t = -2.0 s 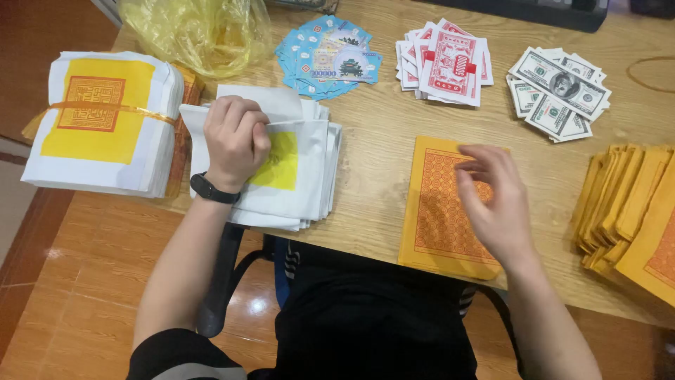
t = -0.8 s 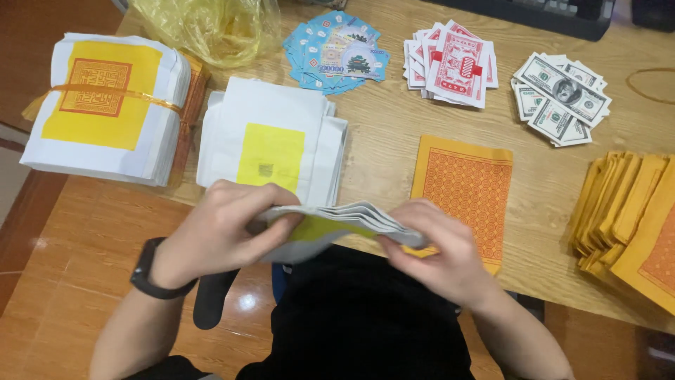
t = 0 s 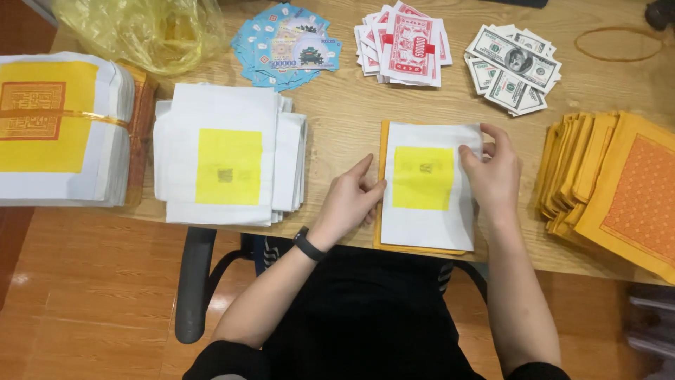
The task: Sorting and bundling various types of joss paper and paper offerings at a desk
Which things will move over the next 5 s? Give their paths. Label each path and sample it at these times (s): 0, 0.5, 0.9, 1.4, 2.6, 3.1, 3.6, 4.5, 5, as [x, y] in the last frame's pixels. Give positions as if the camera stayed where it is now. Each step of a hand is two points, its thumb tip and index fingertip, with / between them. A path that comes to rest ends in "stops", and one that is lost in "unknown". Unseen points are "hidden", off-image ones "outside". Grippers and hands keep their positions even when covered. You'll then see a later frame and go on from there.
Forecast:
white joss paper with yellow square: [430, 187] [428, 184] [426, 186] [418, 206] [485, 275] [472, 155] [447, 177] [402, 202] [414, 193]
orange patterned joss paper: [383, 186] [383, 186] [379, 173] [378, 144] [491, 235] [466, 167] [456, 158] [389, 150] [388, 124]
imitation hundred-dollar notes: [516, 59] [516, 59] [516, 59] [516, 59] [516, 59] [516, 59] [516, 59] [502, 47] [446, 101]
left hand: [384, 185]/[372, 159] [391, 198]/[396, 181] [394, 184]/[386, 133] [377, 183]/[400, 158] [426, 218]/[450, 216] [453, 187]/[431, 168] [425, 168]/[424, 186] [368, 164]/[376, 163] [379, 148]/[388, 140]
right hand: [465, 150]/[485, 125] [468, 152]/[483, 147] [447, 165]/[454, 148] [525, 212]/[475, 186] [501, 181]/[492, 200] [436, 159]/[454, 120] [401, 199]/[430, 143] [505, 83]/[512, 44] [443, 98]/[456, 83]

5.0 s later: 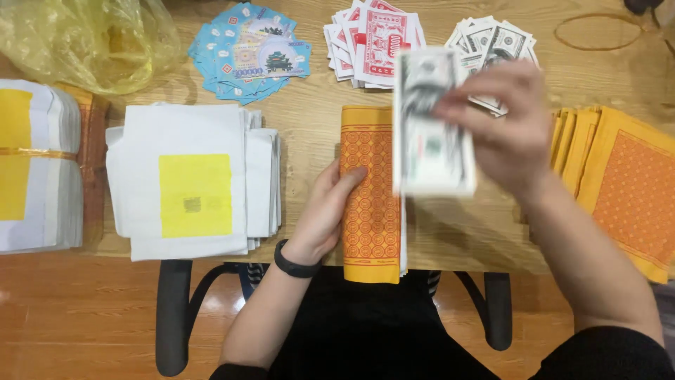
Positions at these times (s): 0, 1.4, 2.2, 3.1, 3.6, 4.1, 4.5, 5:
white joss paper with yellow square: [403, 216] [200, 202] [200, 193] [211, 186] [245, 175] [273, 132] [251, 171] [260, 165]
orange patterned joss paper: [371, 194] [159, 183] [180, 185] [197, 183] [230, 169] [272, 159] [235, 168] [251, 172]
imitation hundred-dollar notes: [432, 121] [119, 204] [136, 203] [153, 203] [193, 191] [249, 192] [217, 196] [224, 196]
blue imitation banknotes: [269, 62] [249, 66] [235, 41] [240, 39] [300, 99] [296, 130] [251, 141] [268, 145]
red and white notes with red band: [386, 44] [386, 44] [386, 44] [386, 44] [386, 44] [386, 44] [386, 44] [380, 27]
left hand: [363, 171]/[372, 160] [124, 209]/[122, 172] [142, 206]/[142, 175] [156, 204]/[154, 169] [193, 184]/[188, 158] [245, 181]/[240, 151] [217, 190]/[210, 159] [225, 189]/[222, 163]
right hand: [429, 116]/[443, 104] [248, 87]/[236, 59] [243, 34]/[248, 40] [255, 32]/[248, 32] [299, 97]/[304, 110] [304, 175]/[282, 172] [369, 29]/[371, 40] [349, 27]/[378, 22]

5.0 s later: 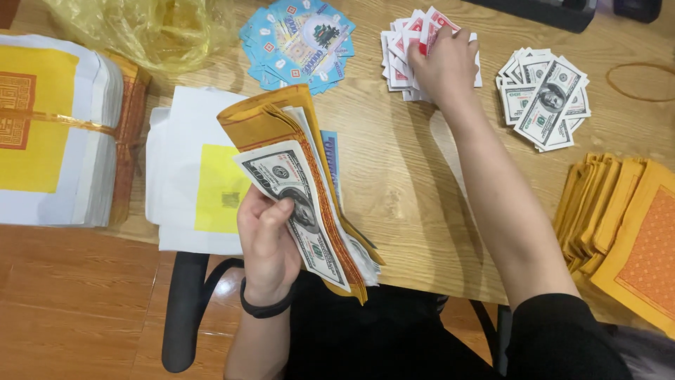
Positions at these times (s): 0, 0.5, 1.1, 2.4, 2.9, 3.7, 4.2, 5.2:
white joss paper with yellow square: [325, 179] [335, 188] [352, 191] hidden hidden [432, 146] [387, 159] [38, 103]
orange patterned joss paper: [314, 185] [321, 183] [339, 186] [417, 140] [409, 139] [433, 168] [388, 182] [4, 130]
imitation hundred-dollar notes: [295, 211] [300, 206] [316, 209] [411, 197] [412, 191] [427, 206] [387, 213] [66, 172]
blue imitation banknotes: [330, 156] [330, 143] [348, 148] [458, 169] [454, 162] [486, 182] [361, 160] [80, 110]
red and white notes with red band: [441, 44] [454, 59] [447, 40] [447, 233] [448, 224] [434, 238] [402, 232] [128, 190]
left hand: [288, 200]/[285, 171] [289, 196]/[286, 161] [305, 200]/[299, 166] [397, 208]/[391, 171] [410, 205]/[394, 171] [427, 225]/[412, 177] [382, 237]/[374, 192] [90, 201]/[96, 166]
right hand: [413, 41]/[442, 40] [455, 55]/[451, 43] [449, 65]/[441, 69] [456, 275]/[431, 244] [453, 290]/[439, 234] [443, 223]/[454, 198] [405, 226]/[413, 180] [186, 4]/[188, 14]

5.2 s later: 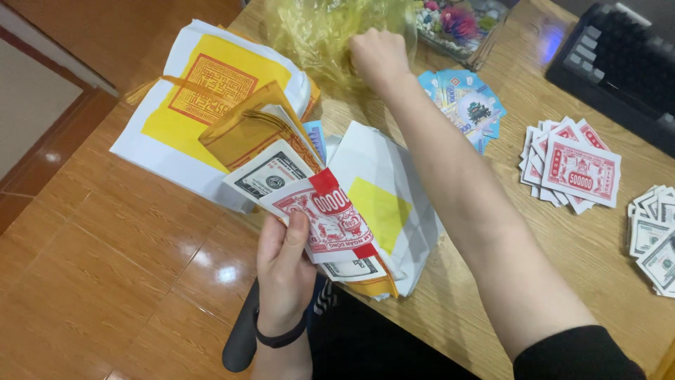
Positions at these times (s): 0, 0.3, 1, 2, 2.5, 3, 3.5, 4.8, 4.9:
white joss paper with yellow square: [290, 125] [304, 128] [353, 149] [510, 282] outside [612, 300] outside hidden hidden
orange patterned joss paper: [258, 137] [274, 137] [317, 163] [572, 367] outside outside outside outside outside
imitation hundred-dollar notes: [283, 185] [294, 184] [329, 206] [503, 334] outside [609, 368] outside outside outside
blue imitation banknotes: [315, 139] [329, 141] [374, 162] [582, 321] [619, 334] [652, 347] hidden hidden hidden
red and white notes with red band: [322, 216] [338, 220] [372, 254] outside outside outside outside outside outside
thin yellow rubber band: hidden hidden [366, 54] hidden hidden outside hidden outside outside
left hand: [298, 219]/[298, 184] [310, 219]/[309, 182] [340, 236]/[340, 194] [494, 342]/[507, 319] outside [583, 376]/[573, 333] outside outside outside
right hand: [368, 52]/[365, 59] [379, 61]/[371, 64] [369, 54]/[386, 58] [510, 343]/[517, 314] outside outside/[656, 372] outside outside outside

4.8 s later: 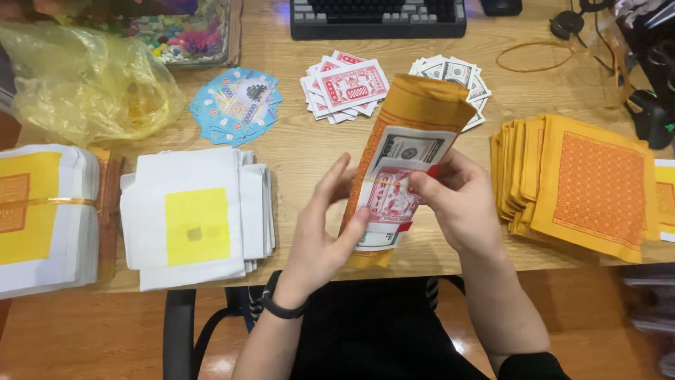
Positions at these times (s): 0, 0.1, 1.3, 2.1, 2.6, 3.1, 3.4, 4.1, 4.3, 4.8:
orange patterned joss paper: [401, 167] [389, 168] [411, 180] [595, 147] outside outside outside hidden hidden hidden
imitation hundred-dollar notes: [407, 158] [393, 148] [403, 173] [560, 128] outside outside outside hidden hidden hidden
red and white notes with red band: [395, 195] [385, 188] [406, 203] [604, 162] outside outside outside hidden hidden hidden
thin yellow rubber band: [388, 185] [377, 178] [394, 208] hidden hidden hidden hidden hidden hidden hidden
orange patterned joss paper: [596, 188] [596, 188] [596, 188] [596, 188] [596, 188] [596, 188] [590, 183] [453, 179] [394, 202] [366, 201]
left hand: [367, 211]/[346, 154] [354, 203]/[342, 160] [366, 216]/[354, 185] [411, 248]/[409, 215] [403, 258]/[407, 230] [360, 240]/[360, 209] [359, 241]/[366, 215] [194, 227]/[199, 208] [193, 229]/[192, 228] [128, 224]/[123, 210]
right hand: [407, 172]/[414, 162] [408, 166]/[408, 162] [412, 228]/[410, 192] [611, 212]/[608, 199] outside [666, 192]/[651, 190] [621, 177]/[652, 180] [494, 164]/[497, 144] [421, 179]/[420, 168] [247, 231]/[230, 225]

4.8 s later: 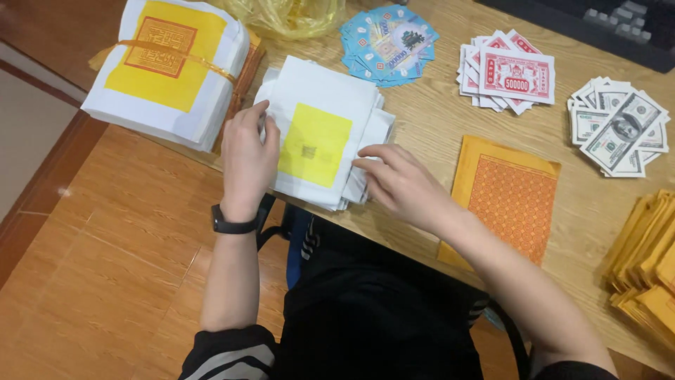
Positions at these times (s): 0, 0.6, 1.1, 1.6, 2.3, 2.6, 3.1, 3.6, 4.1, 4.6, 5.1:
orange patterned joss paper: [504, 206] [504, 206] [504, 206] [504, 206] [504, 206] [504, 206] [504, 206] [488, 155] [530, 171] [602, 155] [632, 270]
white joss paper with yellow square: [314, 133] [314, 133] [331, 129] [522, 203] [512, 206] [510, 205] [507, 206] [505, 213] [543, 225] [567, 216] [581, 309]
left hand: [270, 119]/[268, 104] [273, 108]/[262, 86] [305, 128]/[315, 85] [473, 205]/[478, 160] [474, 194]/[477, 183] [472, 193]/[474, 179] [476, 217]/[482, 205] [472, 219]/[479, 207] [496, 193]/[491, 149] [500, 204]/[502, 201] [493, 253]/[523, 249]
right hand: [368, 177]/[355, 164] [351, 175]/[345, 169] [360, 177]/[352, 156] [564, 207]/[579, 193] [552, 197]/[552, 184] [542, 195]/[544, 186] [540, 179]/[555, 160] [524, 177]/[530, 171] [583, 195]/[560, 191] [625, 243]/[621, 220] [657, 256]/[627, 250]

